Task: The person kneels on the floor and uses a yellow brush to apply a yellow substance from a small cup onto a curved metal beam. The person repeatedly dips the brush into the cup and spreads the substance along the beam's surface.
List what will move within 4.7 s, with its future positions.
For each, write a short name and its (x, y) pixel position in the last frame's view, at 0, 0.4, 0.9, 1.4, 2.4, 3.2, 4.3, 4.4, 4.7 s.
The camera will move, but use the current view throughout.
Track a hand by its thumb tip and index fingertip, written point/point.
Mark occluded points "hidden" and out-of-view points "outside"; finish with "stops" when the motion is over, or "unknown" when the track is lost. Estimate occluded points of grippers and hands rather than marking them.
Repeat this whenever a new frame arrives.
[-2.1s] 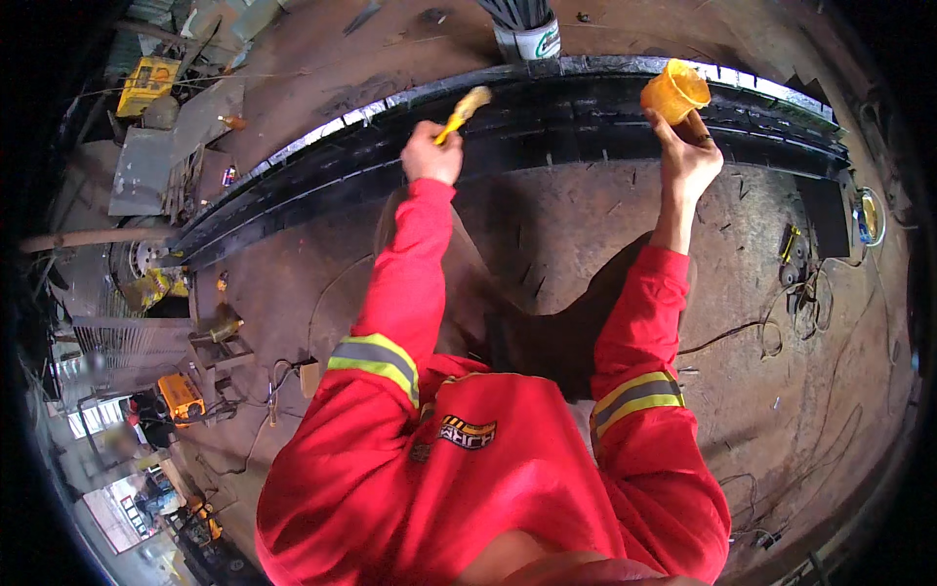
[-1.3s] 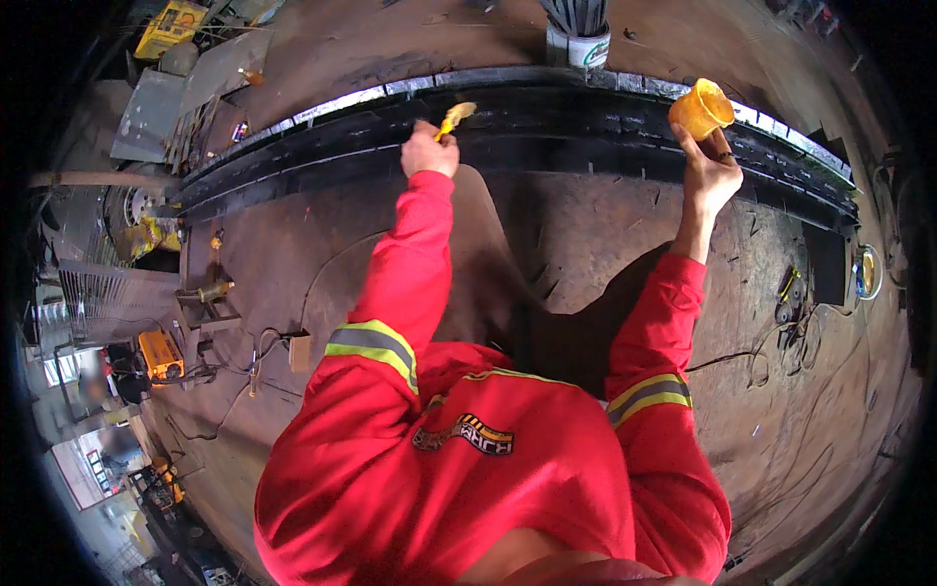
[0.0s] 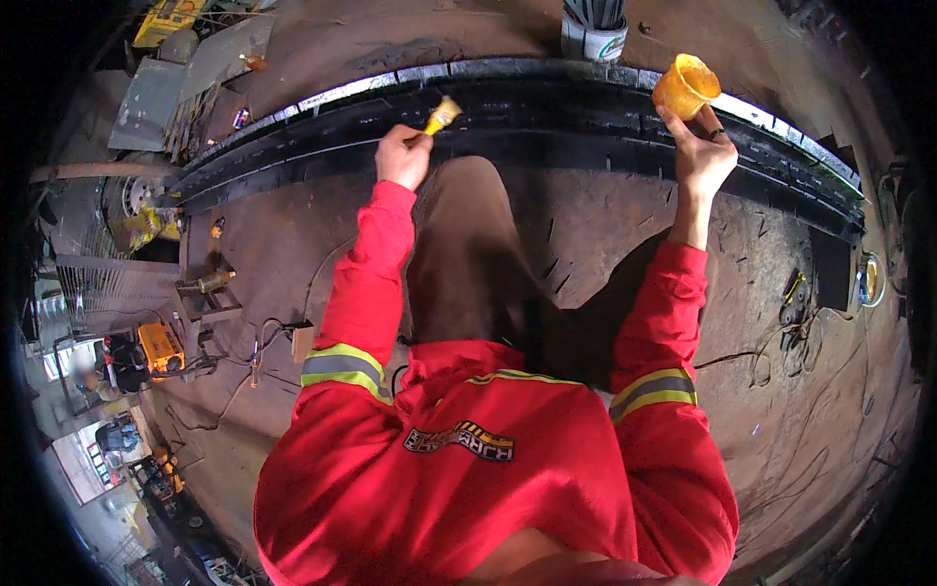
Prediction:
yellow paintbrush: (439, 117) (536, 106) (424, 122) (410, 105) (415, 106) (417, 88) (475, 104) (473, 101) (437, 89)
left hand: (424, 136)/(418, 136) (525, 125)/(514, 120) (421, 145)/(411, 141) (406, 123)/(395, 119) (407, 114)/(400, 120) (409, 110)/(402, 102) (463, 114)/(455, 107) (463, 112)/(454, 106) (432, 108)/(422, 105)

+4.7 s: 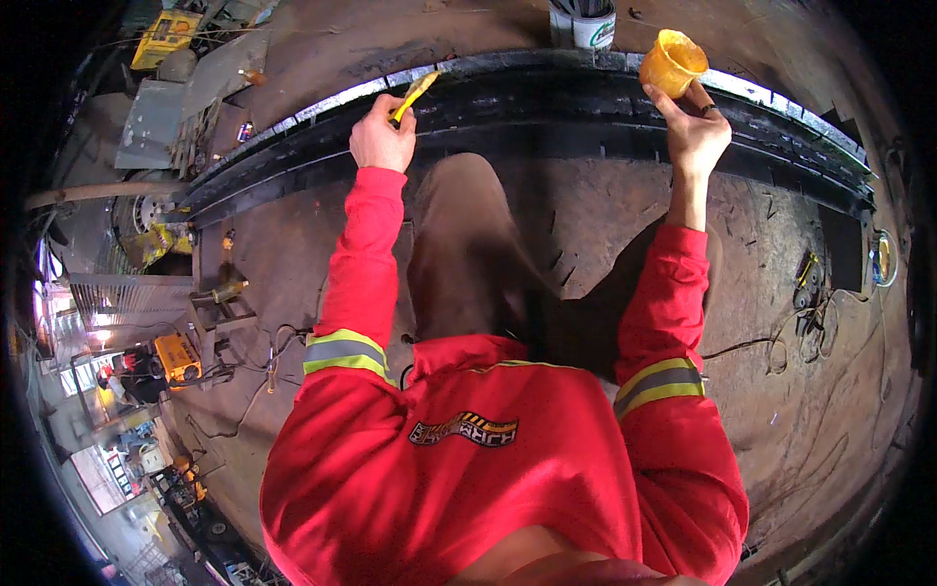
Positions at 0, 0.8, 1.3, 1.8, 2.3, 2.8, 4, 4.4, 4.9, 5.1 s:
yellow paintbrush: (416, 92) (457, 77) (439, 88) (499, 70) (465, 93) (470, 103) (516, 88) (456, 83) (560, 67) (572, 48)
small yellow cup: (672, 63) (670, 64) (674, 63) (691, 68) (701, 73) (701, 71) (719, 82) (713, 79) (729, 88) (736, 94)
left hand: (413, 112)/(403, 109) (442, 91)/(441, 100) (440, 101)/(426, 99) (481, 74)/(466, 73) (449, 106)/(439, 97) (459, 111)/(457, 119) (496, 90)/(490, 76) (432, 84)/(418, 86) (546, 65)/(532, 53) (553, 51)/(531, 45)
right hand: (650, 86)/(680, 77) (651, 84)/(681, 75) (652, 85)/(680, 78) (668, 88)/(696, 81) (678, 90)/(708, 88) (678, 89)/(706, 86) (692, 96)/(718, 94) (690, 94)/(715, 90) (705, 100)/(730, 99) (713, 105)/(735, 102)

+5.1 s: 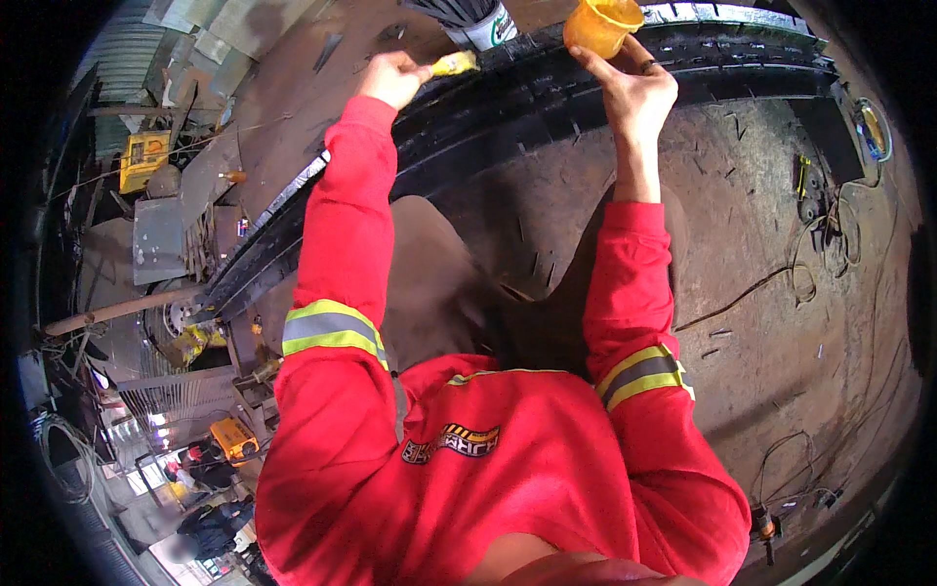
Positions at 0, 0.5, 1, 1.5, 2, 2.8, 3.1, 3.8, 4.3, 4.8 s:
yellow paintbrush: (451, 64) (425, 104) (446, 116) (467, 105) (449, 95) (506, 27) (490, 36) (458, 46) (375, 37) (484, 109)
small yellow cup: (602, 25) (623, 29) (640, 38) (648, 41) (641, 41) (565, 52) (552, 57) (551, 59) (589, 54) (641, 47)
left hand: (433, 76)/(417, 79) (408, 118)/(390, 121) (428, 126)/(415, 121) (451, 114)/(442, 105) (427, 107)/(422, 97) (484, 31)/(469, 14) (455, 37)/(447, 37) (386, 71)/(401, 78) (327, 94)/(350, 92) (470, 128)/(461, 133)
right hand: (578, 50)/(611, 33) (599, 55)/(629, 41) (618, 60)/(650, 51) (621, 64)/(656, 52) (619, 66)/(655, 53) (561, 88)/(590, 50) (550, 93)/(576, 51) (549, 93)/(579, 59) (581, 82)/(612, 58) (626, 73)/(658, 58)

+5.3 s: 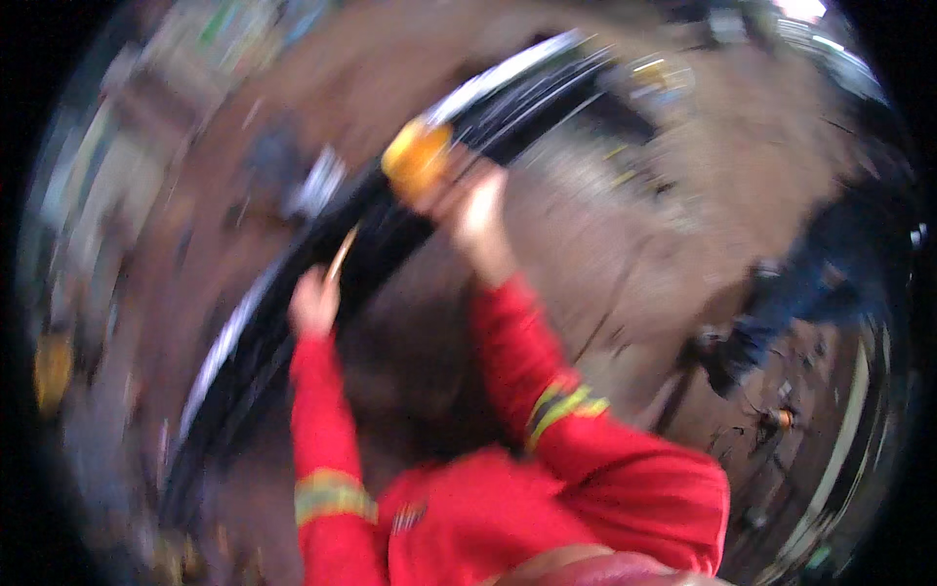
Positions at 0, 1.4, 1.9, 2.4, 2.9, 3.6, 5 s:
yellow paintbrush: (341, 255) (335, 145) (348, 176) (357, 190) (355, 170) (372, 181) (294, 268)
small yellow cup: (417, 158) (503, 80) (481, 105) (478, 104) (471, 108) (468, 109) (440, 105)
left hand: (333, 264)/(327, 270) (328, 166)/(322, 153) (338, 197)/(333, 187) (347, 213)/(342, 201) (346, 195)/(342, 181) (367, 199)/(356, 197) (301, 280)/(294, 289)
right hand: (439, 162)/(440, 154) (492, 101)/(512, 77) (463, 139)/(490, 110) (459, 137)/(489, 109) (454, 135)/(485, 107) (453, 135)/(481, 105) (430, 137)/(453, 107)

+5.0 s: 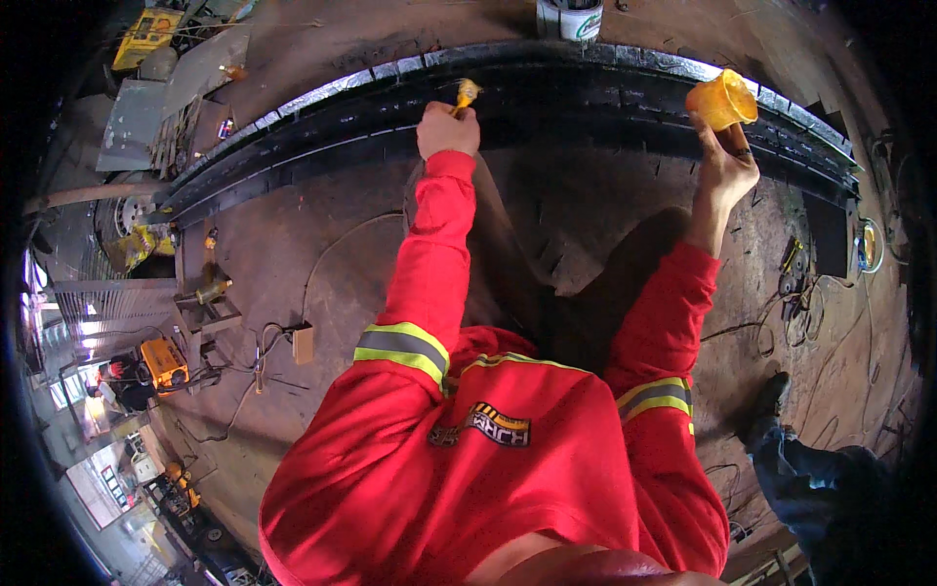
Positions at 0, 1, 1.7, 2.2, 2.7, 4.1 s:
yellow paintbrush: (464, 97) (381, 95) (400, 76) hidden outside hidden
small yellow cup: (722, 101) (723, 102) (701, 87) outside outside (688, 4)
left hand: (463, 112)/(447, 114) (370, 109)/(371, 119) (368, 92)/(366, 100) unknown
right hand: (698, 114)/(724, 110) (697, 116)/(722, 112) (687, 114)/(718, 91) unknown

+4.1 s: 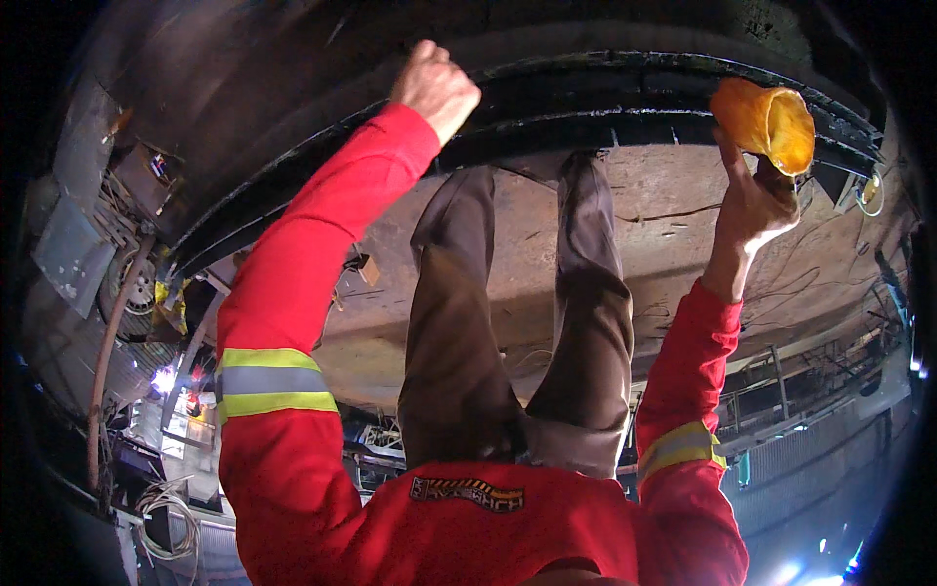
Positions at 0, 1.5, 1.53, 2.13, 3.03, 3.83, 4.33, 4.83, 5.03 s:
yellow paintbrush: hidden (586, 90) (589, 85) (594, 95) (444, 124) (391, 138) (393, 132) (387, 152) (384, 154)
small yellow cup: (763, 125) (777, 133) (779, 134) (778, 141) (742, 104) (676, 82) (648, 82) (654, 91) (652, 91)
left hand: (452, 93)/(445, 90) (566, 63)/(562, 55) (571, 61)/(565, 53) (579, 68)/(570, 50) (416, 112)/(408, 100) (369, 131)/(377, 121) (375, 129)/(361, 130) (370, 152)/(362, 142) (364, 160)/(357, 148)
right hand: (723, 129)/(753, 131) (740, 136)/(760, 156) (743, 139)/(763, 158) (746, 143)/(761, 161) (696, 123)/(725, 124) (627, 105)/(663, 106) (599, 110)/(637, 108) (606, 113)/(643, 125) (605, 112)/(641, 113)

